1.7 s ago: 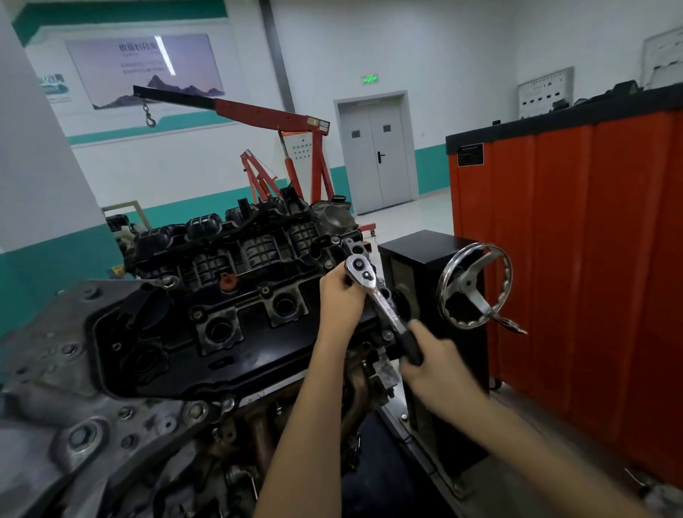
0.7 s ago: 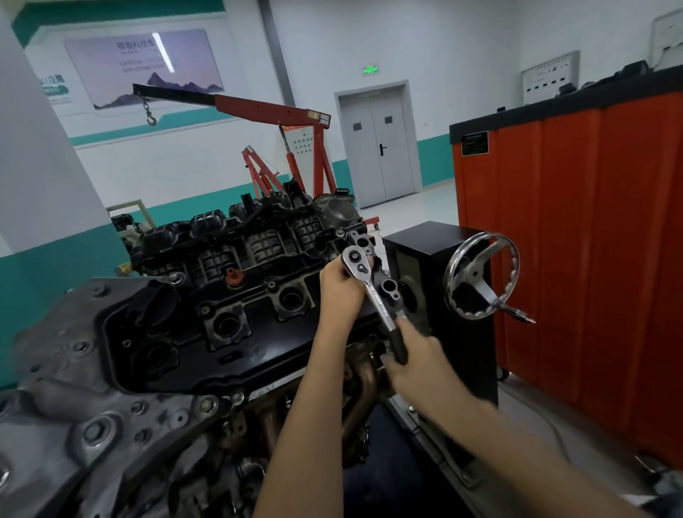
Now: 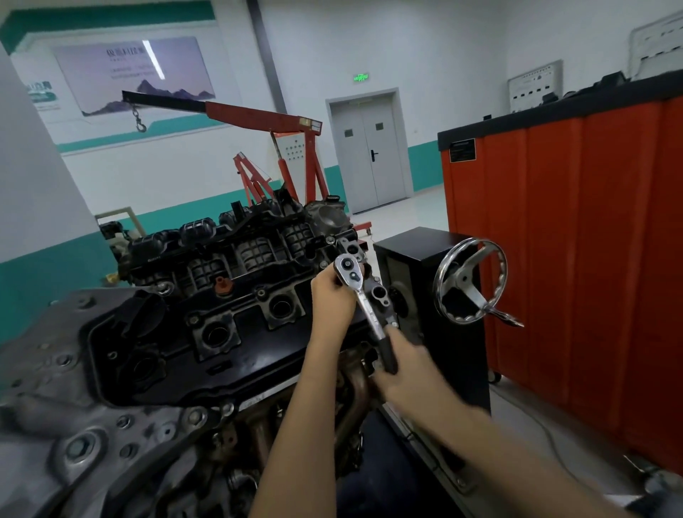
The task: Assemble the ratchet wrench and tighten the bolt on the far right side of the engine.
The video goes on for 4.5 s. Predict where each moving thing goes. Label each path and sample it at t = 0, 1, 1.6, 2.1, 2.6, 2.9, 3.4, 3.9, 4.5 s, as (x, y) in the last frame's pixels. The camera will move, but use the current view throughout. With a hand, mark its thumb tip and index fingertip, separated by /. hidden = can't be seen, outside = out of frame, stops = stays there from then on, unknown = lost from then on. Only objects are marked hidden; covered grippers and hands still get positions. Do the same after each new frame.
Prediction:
chrome ratchet wrench with black grip: (368, 311) (392, 277) (398, 278) (364, 310) (366, 313) (391, 296) (355, 314) (386, 300) (392, 273)
right hand: (374, 370)/(371, 348) (434, 297)/(425, 288) (435, 305)/(424, 294) (371, 367)/(367, 348) (367, 371)/(368, 354) (419, 344)/(408, 329) (349, 373)/(352, 353) (410, 347)/(410, 334) (431, 289)/(427, 280)

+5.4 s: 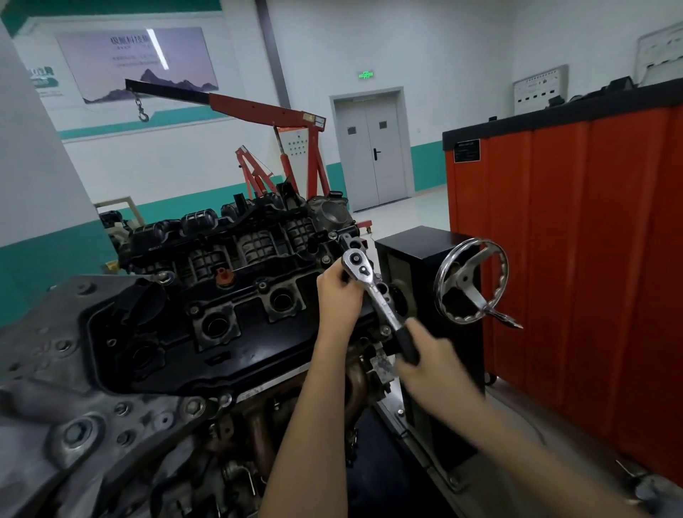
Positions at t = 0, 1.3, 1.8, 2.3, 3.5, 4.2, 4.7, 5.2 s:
chrome ratchet wrench with black grip: (382, 304) (393, 277) (397, 286) (357, 313) (395, 284) (389, 280) (400, 282) (362, 314)
right hand: (393, 362)/(393, 348) (432, 301)/(424, 288) (428, 329)/(415, 314) (346, 371)/(346, 354) (430, 318)/(427, 308) (426, 311)/(425, 300) (434, 318)/(424, 305) (355, 374)/(356, 347)

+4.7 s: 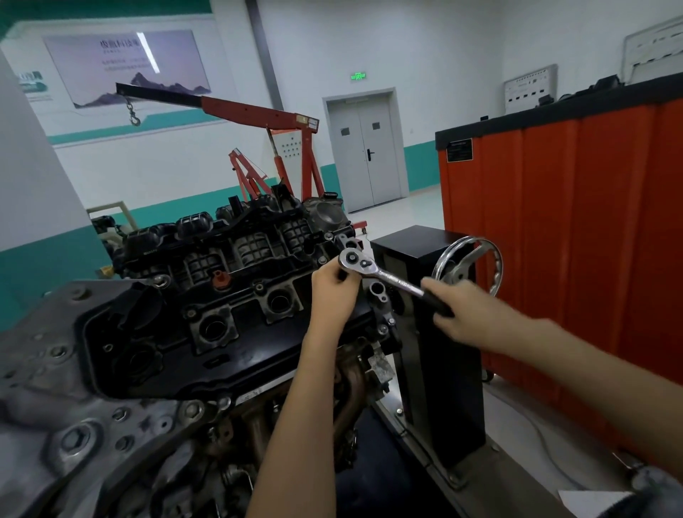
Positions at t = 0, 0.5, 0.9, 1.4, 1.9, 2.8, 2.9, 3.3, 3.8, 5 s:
chrome ratchet wrench with black grip: (396, 281) (359, 313) (390, 279) (393, 290) (356, 312) (373, 307) (394, 288) (366, 308) (387, 266) (369, 306)
left hand: (353, 268)/(358, 279) (355, 267)/(348, 284) (350, 268)/(359, 278) (356, 268)/(361, 281) (359, 263)/(358, 284) (354, 272)/(359, 283) (353, 269)/(355, 281) (355, 266)/(354, 282) stops
right hand: (430, 316)/(420, 303) (353, 372)/(354, 346) (426, 306)/(421, 295) (420, 335)/(407, 319) (346, 371)/(350, 346) (381, 367)/(372, 344) (423, 333)/(411, 318) (367, 368)/(368, 352) (428, 280)/(423, 267) (382, 364)/(379, 345)

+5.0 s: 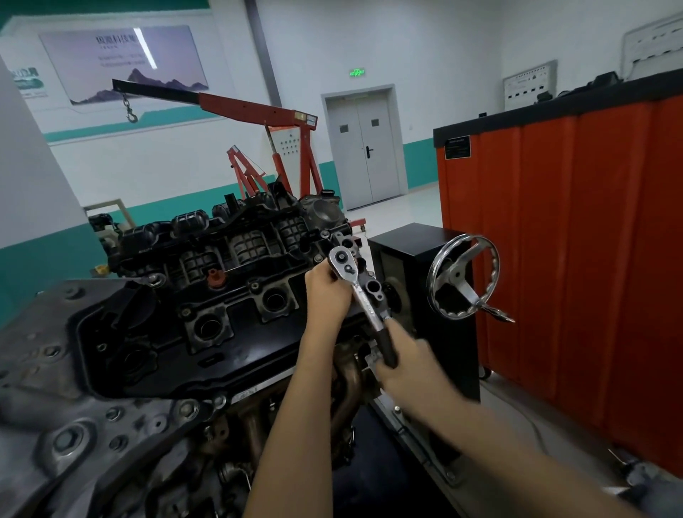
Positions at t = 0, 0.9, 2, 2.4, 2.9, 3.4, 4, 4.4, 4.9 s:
chrome ratchet wrench with black grip: (365, 304) (394, 268) (353, 309) (393, 268) (368, 301) (362, 307) (378, 290) (375, 294) (358, 308)
left hand: (348, 266)/(346, 281) (346, 264)/(345, 280) (349, 260)/(346, 277) (345, 264)/(342, 279) (348, 264)/(345, 280) (350, 264)/(349, 280) (344, 269)/(349, 278) (358, 255)/(352, 277) (362, 250)/(358, 272)
right hand: (378, 362)/(375, 343) (432, 291)/(422, 280) (341, 365)/(342, 354) (431, 288)/(422, 276) (383, 361)/(375, 340) (359, 368)/(359, 350) (406, 336)/(402, 320) (400, 350)/(387, 335) (351, 371)/(349, 351)

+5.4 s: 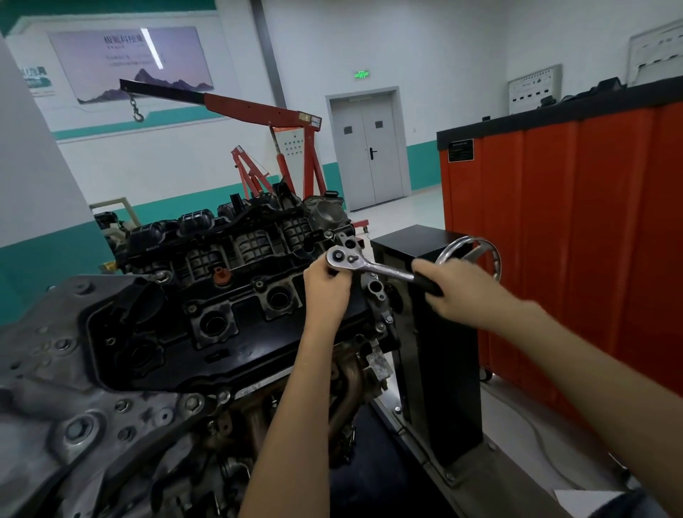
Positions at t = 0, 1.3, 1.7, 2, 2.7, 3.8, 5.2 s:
chrome ratchet wrench with black grip: (385, 270) (395, 275) (354, 307) (395, 274) (391, 287) (357, 309) (369, 306)
left hand: (345, 266)/(357, 268) (351, 264)/(355, 274) (357, 254)/(352, 275) (354, 263)/(367, 267) stops
right hand: (423, 291)/(418, 282) (431, 306)/(417, 289) (347, 366)/(351, 340) (433, 303)/(419, 290) (418, 329)/(404, 312) (352, 369)/(351, 350) (374, 364)/(374, 347)

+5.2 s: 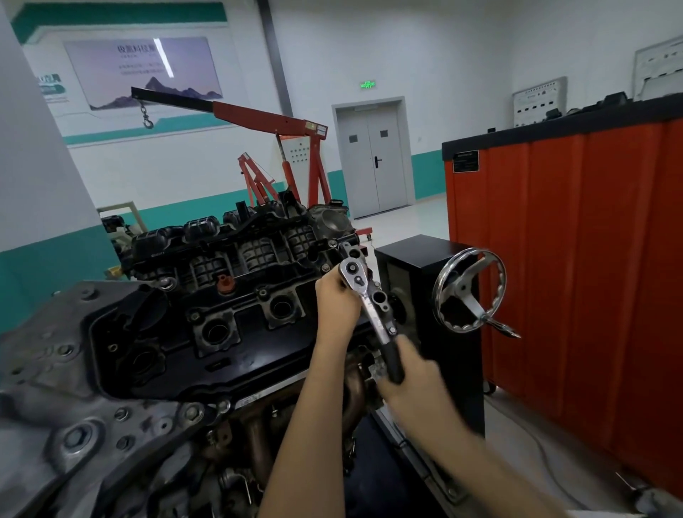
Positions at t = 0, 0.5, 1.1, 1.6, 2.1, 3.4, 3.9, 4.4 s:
chrome ratchet wrench with black grip: (374, 317) (392, 281) (396, 285) (362, 318) (375, 317) (395, 284) (394, 304) (355, 320)
right hand: (378, 377)/(378, 360) (432, 302)/(424, 289) (437, 315)/(426, 305) (360, 377)/(360, 360) (378, 379)/(379, 361) (435, 311)/(427, 298) (418, 356)/(406, 338) (341, 379)/(344, 358)

